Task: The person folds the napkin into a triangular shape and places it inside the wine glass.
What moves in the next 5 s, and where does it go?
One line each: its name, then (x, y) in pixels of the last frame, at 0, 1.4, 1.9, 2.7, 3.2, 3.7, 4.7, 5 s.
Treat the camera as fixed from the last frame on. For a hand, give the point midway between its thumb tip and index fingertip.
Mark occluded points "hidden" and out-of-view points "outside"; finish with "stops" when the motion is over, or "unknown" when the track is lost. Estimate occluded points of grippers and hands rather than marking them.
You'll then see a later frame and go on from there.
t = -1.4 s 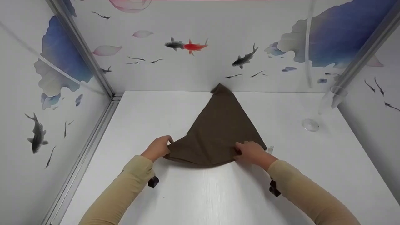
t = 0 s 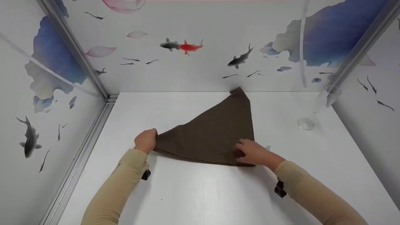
left hand: (159, 139) (157, 135) (161, 134) (182, 140) (194, 147) (207, 158) (215, 169) (218, 169)
right hand: (238, 156) (240, 157) (236, 158) (229, 159) (225, 159) (226, 160) (228, 170) (227, 170)

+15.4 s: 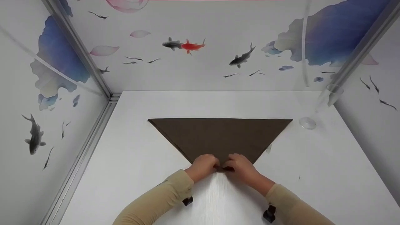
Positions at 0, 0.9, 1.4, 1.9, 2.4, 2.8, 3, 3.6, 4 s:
left hand: (220, 168) (221, 165) (221, 163) (220, 163) (220, 162) (220, 161) (220, 161) (218, 159) (217, 159)
right hand: (227, 169) (227, 166) (227, 165) (227, 163) stops

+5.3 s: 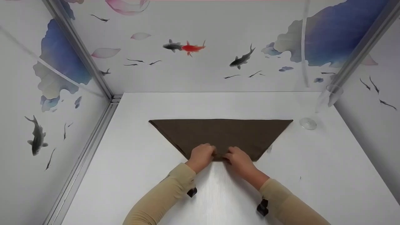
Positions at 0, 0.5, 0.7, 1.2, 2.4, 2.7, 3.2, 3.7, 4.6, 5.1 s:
dark brown cloth napkin: (221, 137) (221, 137) (221, 137) (221, 139) (221, 147) stops
left hand: (217, 156) (217, 155) (217, 154) (217, 155) (216, 165) (214, 164) (214, 163) (214, 163) (214, 158) (217, 159)

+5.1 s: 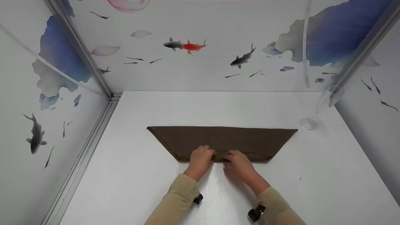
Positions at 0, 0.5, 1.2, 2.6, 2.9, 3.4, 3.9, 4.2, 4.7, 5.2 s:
left hand: (216, 158) (217, 155) (217, 159) (213, 156) (212, 155) (211, 154) (211, 154) (207, 150) (201, 151) (198, 154)
right hand: (227, 161) (228, 159) (230, 161) (234, 159) (234, 157) (232, 155) (230, 158) (231, 156) (234, 156) (252, 156)

